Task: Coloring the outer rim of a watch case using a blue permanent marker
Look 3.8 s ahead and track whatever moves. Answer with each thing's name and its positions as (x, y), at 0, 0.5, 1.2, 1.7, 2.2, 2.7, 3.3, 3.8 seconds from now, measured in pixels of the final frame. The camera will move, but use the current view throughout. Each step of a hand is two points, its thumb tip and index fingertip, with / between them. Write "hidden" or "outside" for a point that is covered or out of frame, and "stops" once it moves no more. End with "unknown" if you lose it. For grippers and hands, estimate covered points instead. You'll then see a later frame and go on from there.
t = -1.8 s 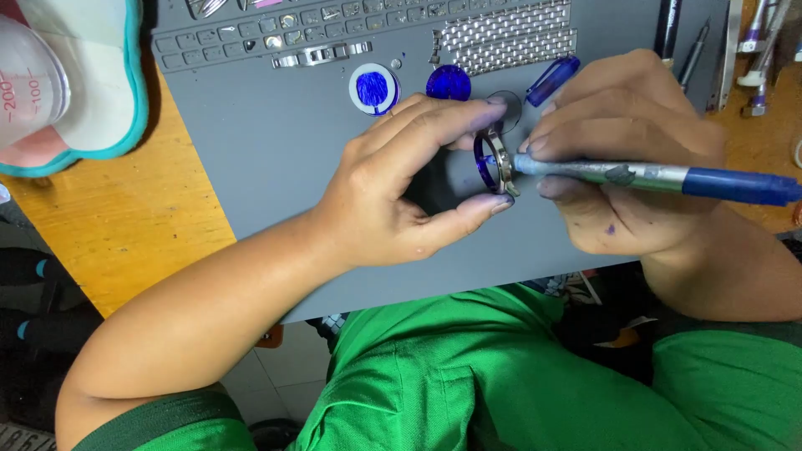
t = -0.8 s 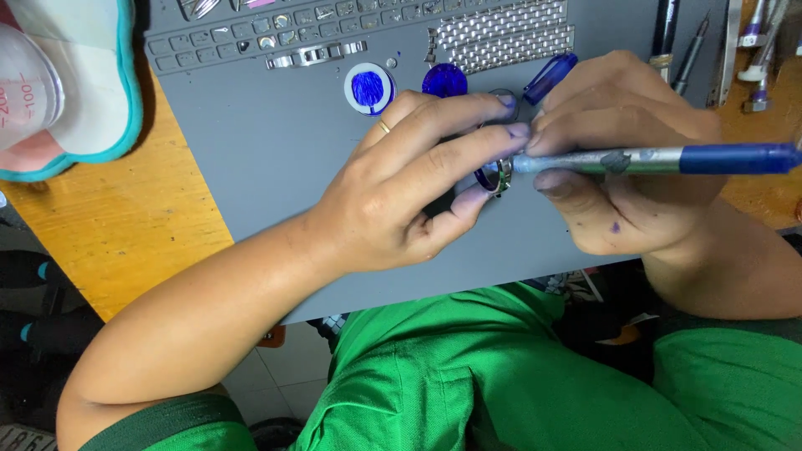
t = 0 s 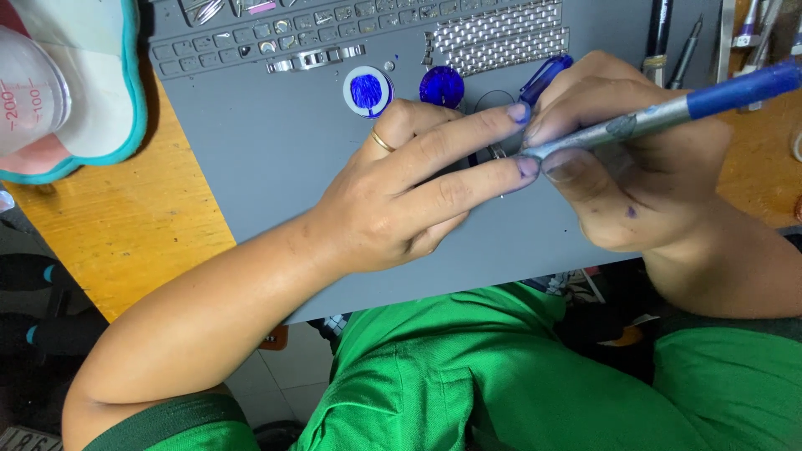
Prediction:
steel watch case with blue rim: (494, 159) (495, 170) (497, 167) (471, 152) (471, 150) (473, 153) (488, 158) (492, 165)
blue permanent marker: (660, 116) (607, 119) (593, 151) (700, 162) (618, 179) (611, 177) (639, 151) (646, 136)
left hand: (478, 175)/(527, 166) (488, 190)/(516, 163) (502, 218)/(501, 132) (490, 192)/(472, 108) (488, 185)/(469, 102) (488, 185)/(472, 106) (480, 177)/(497, 130) (474, 173)/(509, 142)
right hand: (552, 160)/(543, 133) (522, 217)/(568, 92) (497, 194)/(567, 147) (623, 150)/(602, 118) (537, 163)/(525, 141) (530, 170)/(521, 141) (544, 160)/(527, 136) (548, 154)/(529, 138)

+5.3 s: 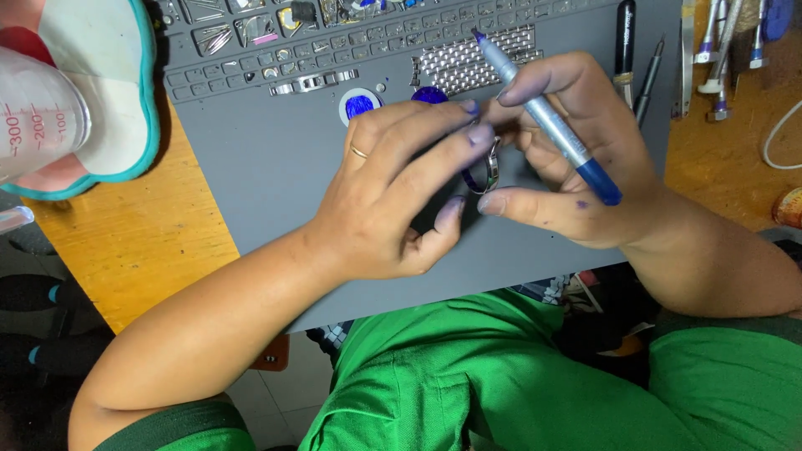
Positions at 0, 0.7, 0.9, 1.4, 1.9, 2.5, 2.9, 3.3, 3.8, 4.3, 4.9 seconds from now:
steel watch case with blue rim: (484, 167) (457, 165) (460, 168) (468, 172) (475, 185) (466, 184) (466, 174) (458, 170) (456, 163) (449, 164) (447, 174)
blue permanent marker: (548, 118) (625, 174) (608, 191) (607, 191) (624, 160) (590, 118) (602, 140) (586, 190) (561, 209) (635, 162) (636, 177)
left hand: (458, 192)/(480, 137) (454, 188)/(450, 118) (454, 186)/(456, 126) (457, 186)/(472, 135) (457, 184)/(488, 160) (463, 193)/(479, 156) (478, 208)/(465, 137) (467, 221)/(459, 132) (466, 213)/(453, 129) (461, 207)/(449, 141) (453, 224)/(451, 148)
right hand: (488, 203)/(515, 103) (560, 175)/(549, 148) (541, 189)/(525, 160) (530, 191)/(514, 165) (537, 183)/(524, 162) (544, 148)/(507, 152) (545, 172)/(517, 156) (518, 206)/(514, 178) (503, 187)/(507, 170) (575, 167)/(564, 134) (581, 185)/(566, 153)

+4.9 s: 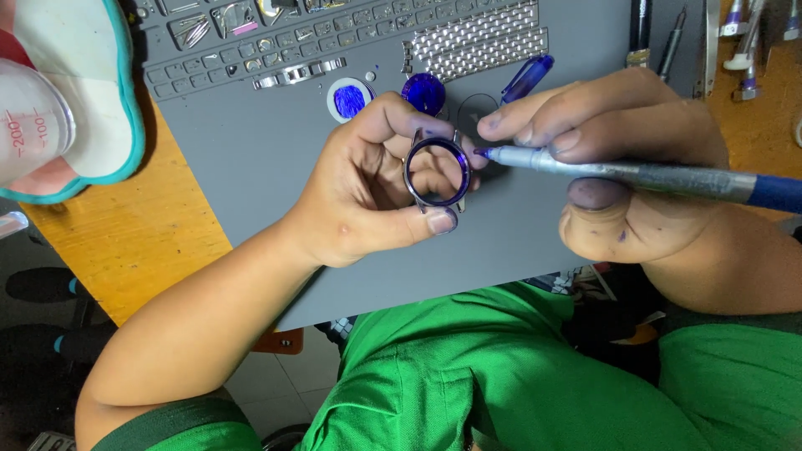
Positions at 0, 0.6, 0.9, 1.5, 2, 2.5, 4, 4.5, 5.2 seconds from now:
steel watch case with blue rim: (437, 172) (443, 172) (440, 163) (433, 153) (433, 149) (433, 152) (432, 156) (433, 156) (439, 158)
blue permanent marker: (645, 175) (680, 169) (692, 182) (670, 184) (650, 175) (601, 191) (584, 195) (570, 201) (560, 212)
left hand: (445, 225)/(441, 143) (435, 216)/(459, 146) (440, 212)/(459, 137) (436, 203)/(431, 136) (419, 190)/(437, 106) (418, 181)/(441, 109) (409, 174)/(449, 117) stops
right hand: (582, 185)/(567, 148) (608, 178)/(580, 131) (627, 184)/(597, 144) (602, 192)/(577, 145) (578, 177)/(554, 134) (538, 187)/(513, 152) (519, 183)/(506, 158) (509, 185)/(502, 161) (495, 187)/(499, 165)

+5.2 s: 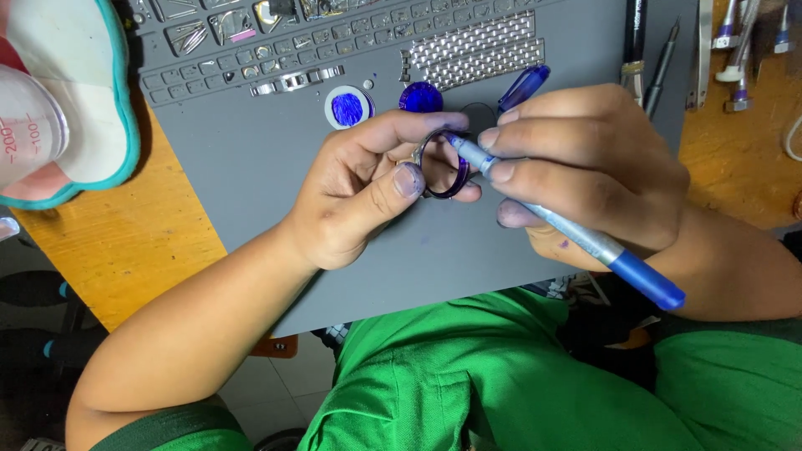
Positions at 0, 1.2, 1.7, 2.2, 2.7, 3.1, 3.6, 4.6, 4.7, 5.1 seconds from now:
steel watch case with blue rim: (442, 164) (443, 174) (443, 177) (442, 176) (443, 175) (447, 178) stops
blue permanent marker: (564, 219) (571, 221) (582, 216) (578, 225) (580, 225) (601, 225) (616, 208) (631, 228) (628, 228) (623, 231)
left hand: (413, 179)/(455, 123) (412, 183)/(465, 135) (414, 186)/(466, 137) (411, 180)/(471, 140) (408, 179)/(472, 140) (414, 181)/(475, 145) (423, 190)/(474, 149) (421, 219)/(410, 113) (423, 218)/(413, 115) (426, 214)/(422, 123)
right hand: (498, 194)/(503, 172) (505, 206)/(505, 184) (528, 211)/(508, 184) (520, 222)/(506, 198) (523, 220)/(502, 199) (531, 227)/(501, 210) (533, 215)/(508, 201) (557, 225)/(539, 191) (554, 227)/(536, 193) (546, 221)/(529, 189)

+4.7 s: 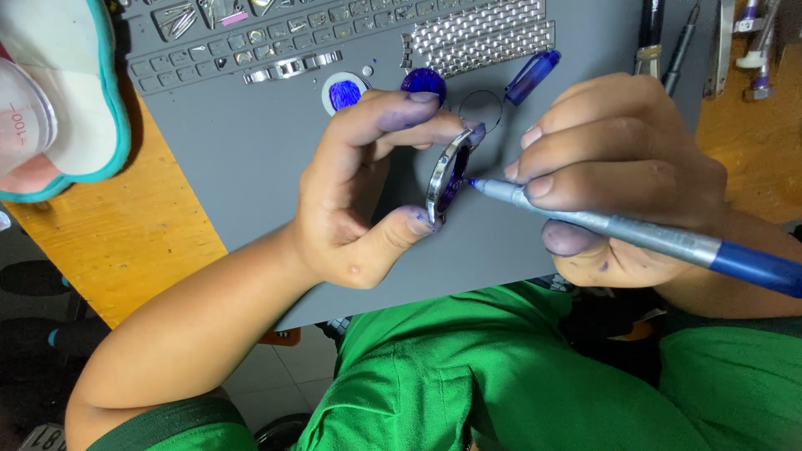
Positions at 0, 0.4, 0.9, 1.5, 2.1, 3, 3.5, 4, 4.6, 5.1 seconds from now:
steel watch case with blue rim: (450, 174) (455, 173) (451, 168) (447, 162) (444, 163) (440, 161) (442, 167) (427, 171) stops
blue permanent marker: (643, 232) (638, 235) (629, 238) (626, 236) (618, 233) (627, 229) (659, 238) (630, 222) (611, 225) (621, 237)
left hand: (423, 217)/(413, 106) (426, 213)/(422, 115) (423, 211)/(418, 102) (418, 204)/(420, 93) (417, 202)/(423, 89) (408, 197)/(423, 87) (400, 200)/(418, 94) (388, 188)/(428, 118) stops
right hand: (562, 229)/(543, 191) (554, 223)/(536, 186) (538, 223)/(529, 185) (544, 216)/(535, 182) (538, 207)/(534, 180) (564, 221)/(535, 185) (576, 234)/(562, 174) (555, 217)/(538, 168) (539, 213)/(528, 168) (541, 224)/(531, 181)

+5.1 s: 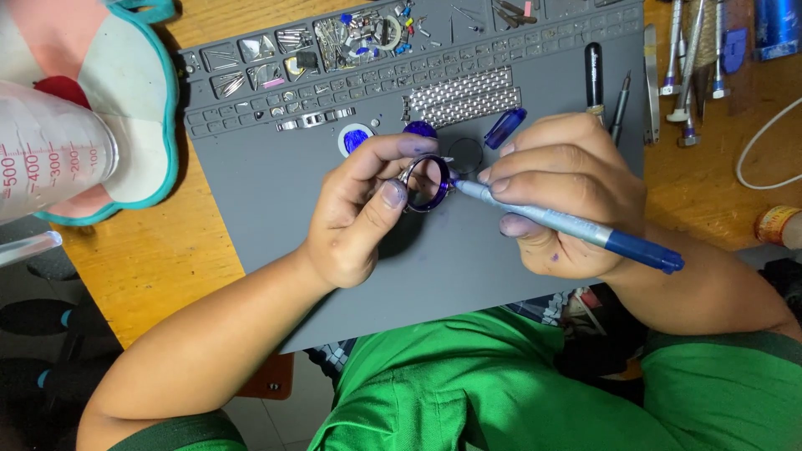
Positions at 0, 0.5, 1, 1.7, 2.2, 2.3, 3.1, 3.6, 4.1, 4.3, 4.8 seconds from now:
blue permanent marker: (566, 223) (563, 230) (576, 216) (558, 231) (552, 232) (550, 232) (539, 237) (556, 222) (553, 214) (550, 213) (543, 213)
left hand: (396, 193)/(426, 150) (397, 190)/(427, 148) (389, 187)/(424, 144) (388, 183)/(424, 144) (388, 181)/(423, 144) (387, 180)/(423, 142) (395, 185)/(425, 145) (405, 186)/(435, 149) (395, 184)/(431, 140) (395, 185)/(429, 138) (401, 188)/(436, 153)
right hand: (509, 216)/(502, 187) (505, 232)/(495, 199) (524, 219)/(506, 189) (507, 228)/(492, 203) (502, 231)/(488, 206) (495, 231)/(485, 205) (487, 235)/(478, 210) (506, 220)/(497, 191) (507, 205)/(497, 180) (504, 204)/(495, 179) (500, 207)/(492, 182)

